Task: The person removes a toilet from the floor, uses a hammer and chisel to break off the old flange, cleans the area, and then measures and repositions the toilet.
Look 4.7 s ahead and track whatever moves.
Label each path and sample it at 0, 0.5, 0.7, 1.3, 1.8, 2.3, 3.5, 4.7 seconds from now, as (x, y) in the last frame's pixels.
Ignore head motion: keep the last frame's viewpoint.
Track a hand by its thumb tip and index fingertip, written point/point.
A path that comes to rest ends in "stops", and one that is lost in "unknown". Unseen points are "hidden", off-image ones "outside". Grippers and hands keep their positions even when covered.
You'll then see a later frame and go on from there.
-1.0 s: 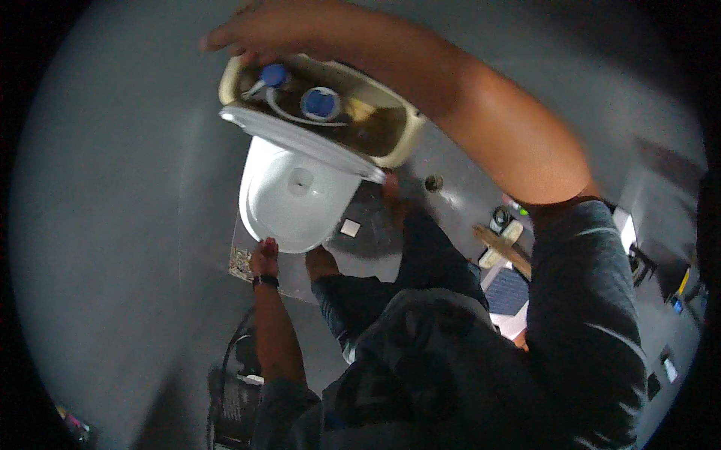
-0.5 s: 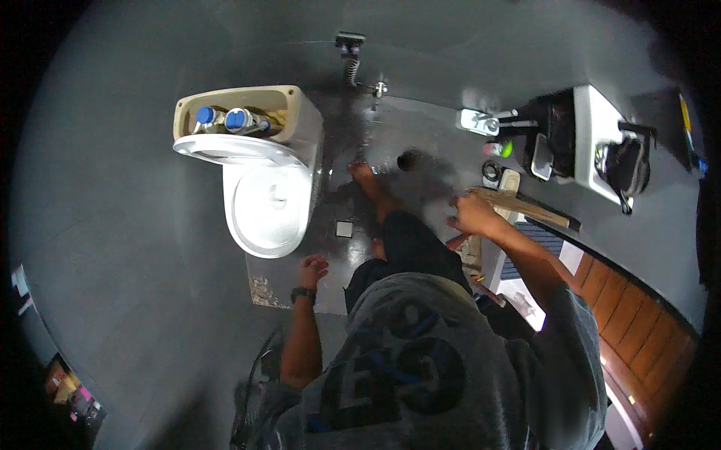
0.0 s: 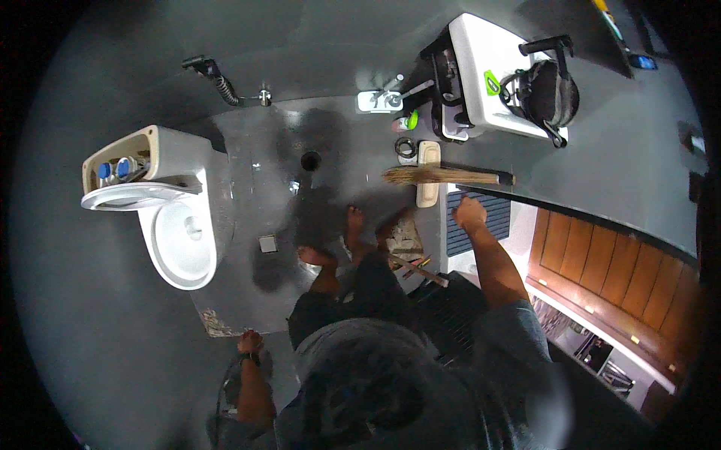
brown stick broom: (447, 175) (449, 180) (450, 180) (298, 149) (282, 216) (264, 242) (287, 276) (324, 253)
left hand: (264, 335)/(260, 333) (274, 311)/(269, 307) (228, 264)/(218, 258) (172, 123)/(136, 119) (175, 115)/(139, 112) (173, 113)/(140, 110) (170, 106)/(137, 105) (152, 124)/(131, 106)
right hand: (459, 210)/(465, 204) (499, 185)/(498, 177) (502, 193)/(503, 190) (350, 171)/(344, 156) (317, 229)/(311, 221) (296, 252)/(289, 236) (323, 284)/(326, 278) (368, 261)/(363, 254)

